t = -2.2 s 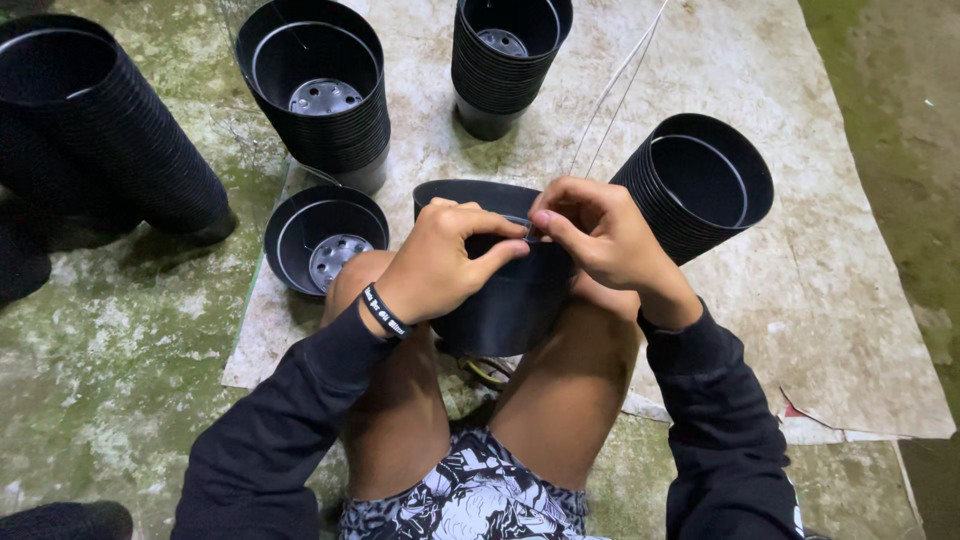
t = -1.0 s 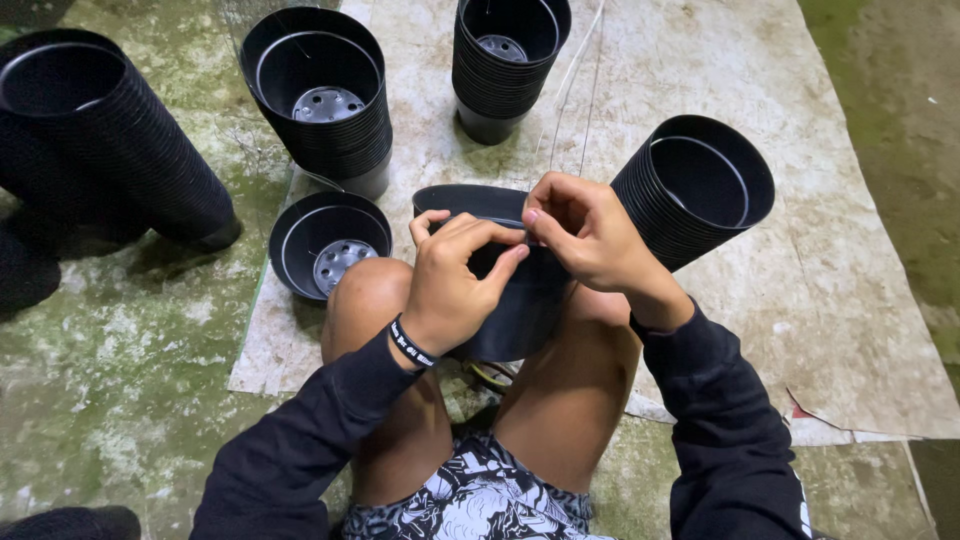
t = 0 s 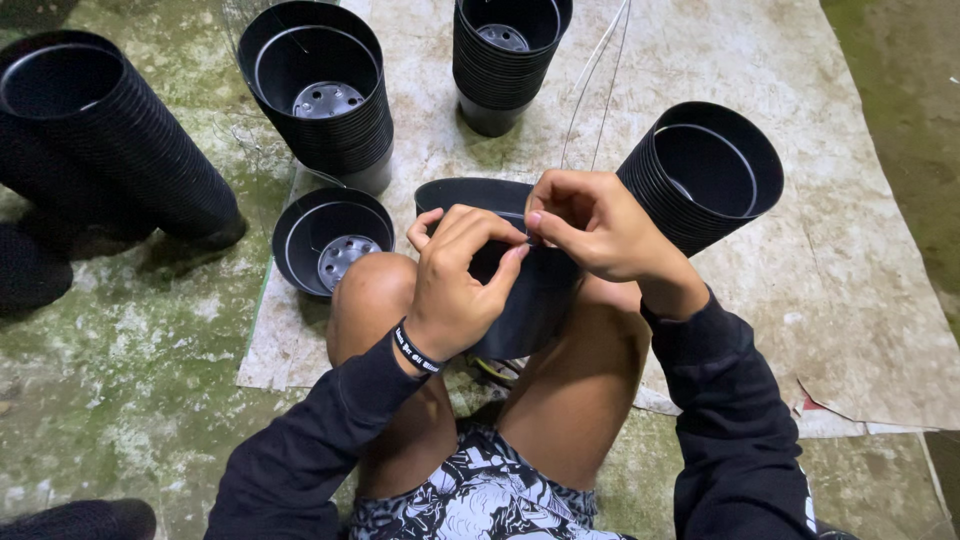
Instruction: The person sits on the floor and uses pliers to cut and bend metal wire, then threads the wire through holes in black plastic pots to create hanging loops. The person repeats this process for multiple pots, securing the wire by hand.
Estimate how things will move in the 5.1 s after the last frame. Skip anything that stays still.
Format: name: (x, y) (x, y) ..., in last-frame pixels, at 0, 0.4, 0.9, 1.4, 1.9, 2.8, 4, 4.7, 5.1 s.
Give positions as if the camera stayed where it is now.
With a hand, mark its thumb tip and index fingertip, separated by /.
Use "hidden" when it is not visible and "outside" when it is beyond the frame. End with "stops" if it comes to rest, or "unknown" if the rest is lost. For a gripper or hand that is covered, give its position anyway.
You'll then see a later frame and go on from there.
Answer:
black plastic pot with wire hanger: (510, 280) (508, 281) (505, 280) (522, 265) (557, 135) (553, 112) (556, 120) (456, 244) (466, 269)
left hand: (521, 250)/(519, 244) (516, 250)/(520, 245) (516, 247)/(513, 236) (529, 258)/(525, 250) (508, 136)/(499, 131) (479, 143)/(468, 139) (474, 137)/(473, 151) (428, 170)/(428, 169) (362, 86)/(424, 104)
right hand: (529, 220)/(533, 226) (520, 214)/(527, 220) (526, 225)/(530, 224) (583, 300)/(589, 286) (533, 197)/(549, 192) (510, 185)/(512, 190) (494, 186)/(497, 186) (528, 284)/(522, 276) (512, 327)/(513, 316)

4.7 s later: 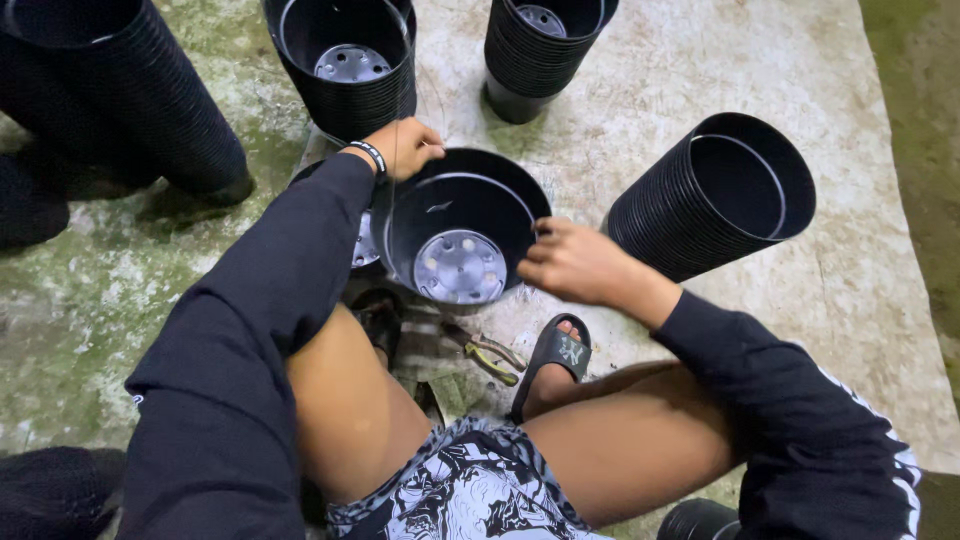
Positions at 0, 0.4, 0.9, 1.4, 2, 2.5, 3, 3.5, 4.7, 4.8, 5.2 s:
black plastic pot with wire hanger: (465, 229) (473, 257) (474, 264) (489, 240) (448, 276) (450, 277) (454, 280) (453, 288) (443, 285) (443, 285) (446, 307)
yellow-handled pliers: (486, 351) (486, 351) (486, 351) (486, 351) (476, 344) (522, 349) (541, 281) (526, 282) stops
left hand: (445, 150)/(445, 148) (389, 53)/(450, 81) (440, 51)/(451, 90) (491, 96)/(501, 111) (477, 189)/(480, 193) (484, 195)/(490, 199) (490, 203)/(495, 209) (491, 227)/(499, 229) (409, 229)/(455, 219) (402, 202)/(435, 197) (475, 271)/(488, 259)
right hand: (535, 279)/(530, 271) (514, 321)/(516, 309) (483, 347)/(502, 332) (489, 308)/(476, 298) (484, 392)/(491, 353) (540, 374)/(553, 379) (560, 300)/(540, 289) (555, 305)/(527, 300) (522, 303)/(520, 309) (521, 309)/(517, 311) (521, 319)/(518, 320)

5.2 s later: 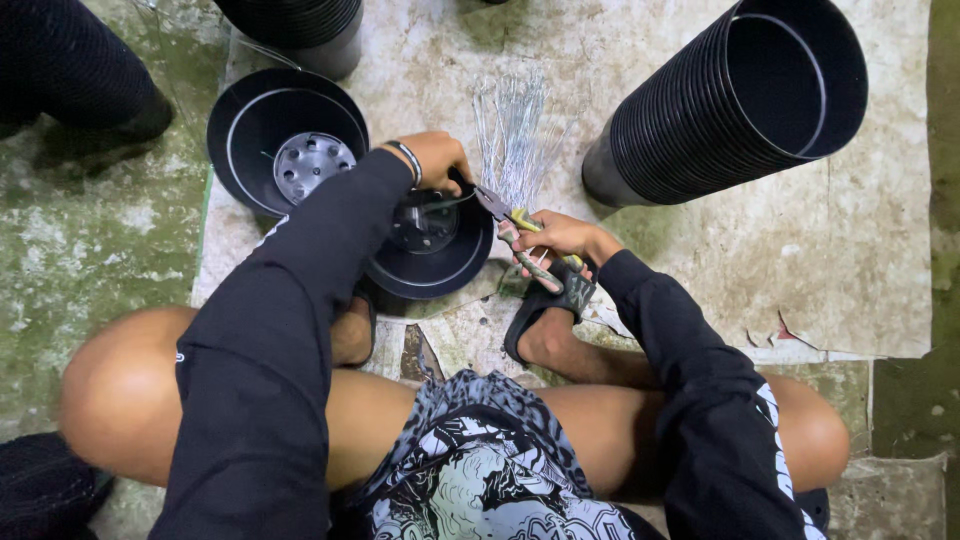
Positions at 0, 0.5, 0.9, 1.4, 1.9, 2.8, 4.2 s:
black plastic pot with wire hanger: (430, 240) (433, 248) (432, 249) (432, 252) (432, 255) (426, 266) (351, 166)
yellow-handled pliers: (519, 231) (513, 236) (510, 237) (510, 242) (510, 241) (514, 275) (459, 292)
left hand: (458, 195)/(472, 180) (466, 192)/(467, 187) (463, 192)/(467, 188) (465, 197)/(468, 193) (464, 201)/(470, 191) (468, 236)/(471, 229) (344, 70)/(330, 56)
right hand: (512, 247)/(509, 246) (507, 249)/(503, 252) (509, 248)/(492, 248) (502, 250)/(507, 260) (502, 246)/(498, 257) (508, 289)/(510, 291) (459, 274)/(455, 236)

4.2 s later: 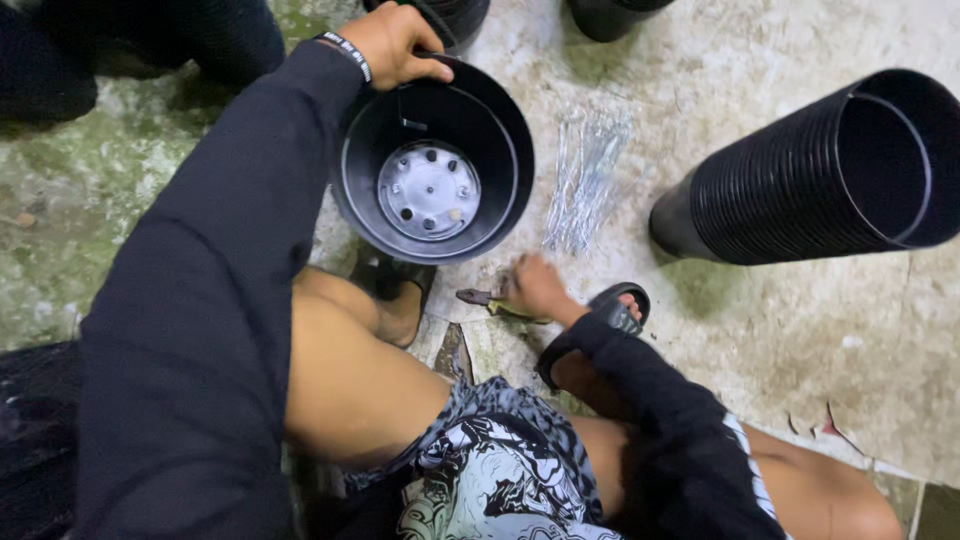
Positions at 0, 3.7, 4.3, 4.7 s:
black plastic pot with wire hanger: (432, 162) (387, 126) stops
yellow-handled pliers: (498, 305) (503, 282) stops
left hand: (448, 75)/(439, 60) outside (450, 192)/(442, 148) (432, 216)/(431, 202)
right hand: (503, 287)/(507, 250) (387, 115)/(319, 47) (563, 175)/(577, 165) (564, 172)/(574, 167)

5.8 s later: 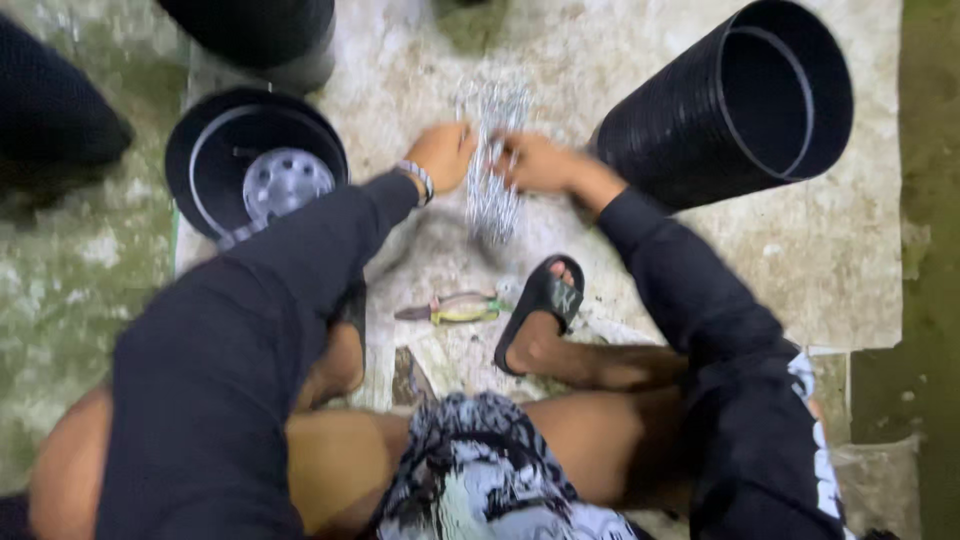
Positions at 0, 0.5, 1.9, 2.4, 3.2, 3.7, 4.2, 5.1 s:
few thin metal wire strands: (483, 150) hidden (596, 181) (526, 199) (540, 200) (521, 196) (523, 194) (503, 184)
left hand: (480, 132)/(468, 139) (455, 227)/(453, 231) (543, 199)/(502, 190) (521, 185)/(528, 179) (527, 191)/(534, 191) (517, 174)/(522, 181) (513, 158)/(520, 164) (474, 133)/(479, 142)
right hand: (483, 171)/(483, 147) (519, 235)/(536, 200) (617, 200)/(618, 208) (545, 213)/(542, 214) (551, 217)/(555, 213) (545, 225)/(549, 216) (554, 218)/(558, 213) (548, 229)/(552, 217)

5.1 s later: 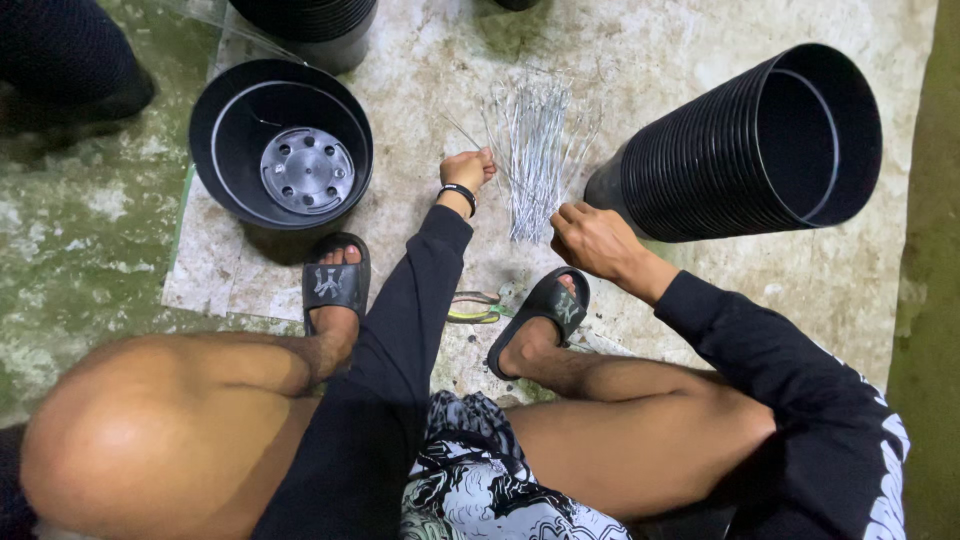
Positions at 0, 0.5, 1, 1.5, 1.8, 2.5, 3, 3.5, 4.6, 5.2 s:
yellow-handled pliers: (471, 307) (471, 307) (471, 307) (471, 307) (471, 307) (471, 307) (471, 307) (471, 307) (465, 261) (463, 243)
few thin metal wire strands: (518, 189) (498, 191) (502, 187) (518, 169) (518, 167) (522, 186) (521, 193) (519, 196) (436, 220) (444, 223)
left hand: (495, 135)/(499, 145) (450, 125)/(454, 133) (433, 99)/(439, 106) (451, 71)/(453, 72) (451, 75)/(450, 72) (441, 82)/(445, 78) (436, 90)/(436, 89) (445, 75)/(445, 69) (440, 208)/(443, 210) (449, 212)/(453, 213)
right hand: (558, 240)/(563, 228) (561, 261)/(571, 254) (569, 240)/(571, 254) (593, 239)/(606, 253) (601, 241)/(613, 255) (594, 245)/(606, 259) (587, 251)/(582, 272) (585, 251)/(566, 253) (447, 266)/(444, 248) (450, 253)/(437, 234)

